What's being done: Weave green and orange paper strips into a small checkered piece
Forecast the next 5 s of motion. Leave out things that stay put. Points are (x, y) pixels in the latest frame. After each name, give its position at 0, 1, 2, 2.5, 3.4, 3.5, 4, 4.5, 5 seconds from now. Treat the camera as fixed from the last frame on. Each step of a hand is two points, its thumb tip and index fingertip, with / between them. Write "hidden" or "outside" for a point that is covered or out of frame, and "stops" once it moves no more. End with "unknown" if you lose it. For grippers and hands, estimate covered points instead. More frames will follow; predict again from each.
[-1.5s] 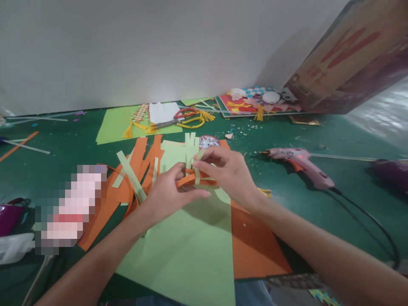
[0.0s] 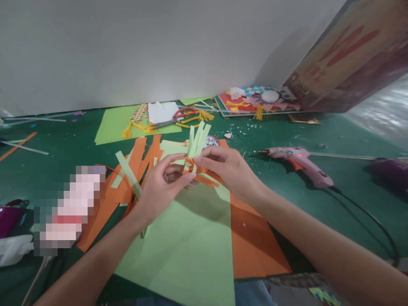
left hand: (196, 171)/(188, 158) (186, 162)/(180, 171) (187, 169)/(181, 153) (190, 172)/(187, 158) (189, 163)/(189, 160) (189, 165)/(190, 160) (196, 175)/(188, 158) (192, 173)/(188, 161) (188, 167)/(184, 158)
right hand: (193, 158)/(199, 167) (191, 160)/(199, 171) (192, 164)/(197, 173) (190, 164)/(195, 174) (193, 158)/(206, 165) (193, 160)/(205, 166) (192, 162)/(193, 162) (190, 161)/(200, 168) (188, 167)/(195, 173)

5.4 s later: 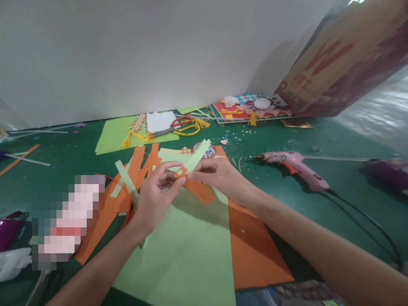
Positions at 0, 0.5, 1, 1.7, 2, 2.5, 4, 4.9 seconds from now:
left hand: (186, 177)/(182, 166) (183, 172)/(181, 169) (181, 170)/(178, 168) (185, 177)/(181, 168) (185, 177)/(180, 169) (183, 173)/(181, 172) (184, 172)/(178, 165) (188, 176)/(181, 171)
right hand: (185, 176)/(191, 182) (185, 173)/(195, 181) (184, 175)/(193, 182) (187, 174)/(192, 181) (190, 168)/(194, 174) (187, 175)/(198, 181) (183, 178)/(198, 185) (186, 180)/(194, 184)

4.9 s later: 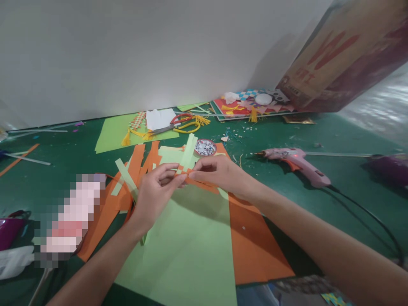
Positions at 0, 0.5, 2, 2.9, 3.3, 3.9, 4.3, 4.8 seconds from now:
green and orange woven paper piece: (186, 172) (186, 173) (179, 169) (122, 141) (139, 150) (135, 147) (140, 148) (154, 154)
light green paper strip: hidden hidden (146, 225) (146, 225) (146, 225) (180, 192) (180, 165) (189, 164)
left hand: (188, 173)/(181, 168) (187, 174)/(181, 170) (179, 166)/(177, 172) (120, 146)/(117, 148) (138, 152)/(135, 153) (134, 153)/(128, 153) (139, 155)/(132, 154) (156, 155)/(154, 163)
right hand: (186, 177)/(194, 182) (188, 176)/(198, 183) (191, 176)/(210, 182) (192, 168)/(177, 164) (128, 272)/(146, 241) (171, 189)/(171, 199) (180, 171)/(187, 181) (181, 169)/(189, 173)

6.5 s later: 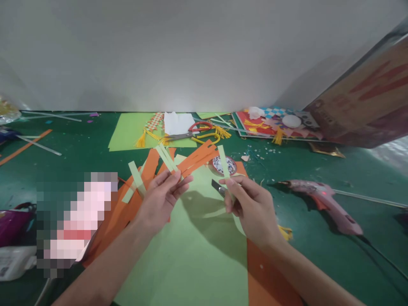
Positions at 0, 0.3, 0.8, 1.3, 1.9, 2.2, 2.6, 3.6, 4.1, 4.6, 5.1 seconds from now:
green and orange woven paper piece: (182, 167) (182, 167) (183, 168) (184, 169) (191, 177) (198, 183) (190, 175) (194, 181) (198, 184) stops
light green paper strip: (227, 175) (227, 175) (227, 175) (220, 177) (213, 185) (210, 193) (206, 189) (204, 194) (205, 195) stops
left hand: (183, 171)/(178, 175) (183, 171)/(178, 176) (185, 172)/(179, 177) (188, 173)/(183, 180) (193, 175)/(188, 186) (202, 185)/(197, 195) (194, 177)/(190, 188) (197, 181)/(195, 193) (203, 184)/(198, 197) (205, 186)/(202, 195) (203, 183)/(194, 202)
right hand: (225, 177)/(219, 185) (226, 176)/(220, 185) (226, 177)/(219, 186) (221, 178)/(216, 190) (213, 184)/(211, 195) (206, 189)/(209, 204) (202, 193)/(202, 211) (198, 197)/(204, 217) (200, 196)/(208, 216) (202, 195)/(208, 215) (203, 194)/(211, 217)

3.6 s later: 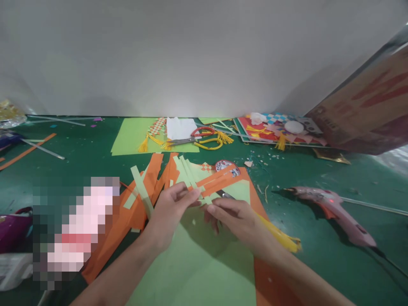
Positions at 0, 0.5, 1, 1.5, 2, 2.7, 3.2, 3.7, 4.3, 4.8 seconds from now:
green and orange woven paper piece: (198, 187) (202, 191) (205, 191) (205, 190) (206, 191) (212, 191) (212, 218) (211, 204) stops
light green paper strip: (208, 201) (209, 202) (210, 202) (212, 202) (212, 203) (235, 191) (249, 181) (223, 180) stops
left hand: (201, 188)/(199, 199) (207, 191)/(202, 204) (210, 192)/(207, 202) (207, 189)/(198, 209) (210, 190)/(206, 213) (211, 190)/(217, 211) (223, 205)/(222, 223) (213, 194)/(215, 214) (213, 191)/(215, 209) (213, 192)/(218, 207)
right hand: (202, 204)/(208, 225) (204, 203)/(212, 224) (206, 202)/(213, 223) (207, 201)/(216, 225) (208, 202)/(214, 223) (216, 199)/(219, 220) (233, 209)/(217, 205) (246, 177)/(243, 164) (217, 197)/(222, 212) (217, 197)/(224, 211)

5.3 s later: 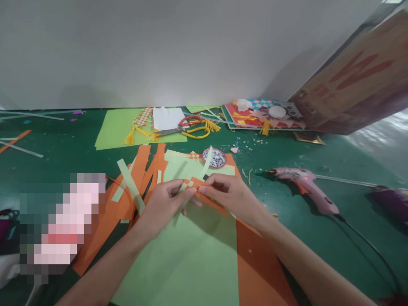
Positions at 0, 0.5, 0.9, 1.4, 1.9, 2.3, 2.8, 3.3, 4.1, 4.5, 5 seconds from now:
light green paper strip: (205, 167) (205, 164) (205, 165) (202, 167) (217, 169) (222, 199) (208, 195) (206, 180) (209, 181) stops
left hand: (200, 188)/(187, 201) (198, 185)/(187, 197) (197, 184)/(191, 195) (193, 181)/(192, 194) (194, 182)/(194, 196) (192, 179)/(192, 193) (194, 182)/(194, 192) (198, 187)/(191, 195) (198, 188)/(183, 199) (198, 188)/(181, 199) (198, 189)/(186, 199)
right hand: (199, 186)/(207, 197) (197, 191)/(220, 198) (198, 190)/(217, 200) (197, 192)/(212, 202) (214, 171)/(214, 190) (212, 180)/(202, 186) (203, 186)/(201, 173) (208, 181)/(205, 165) (210, 180)/(208, 162) stops

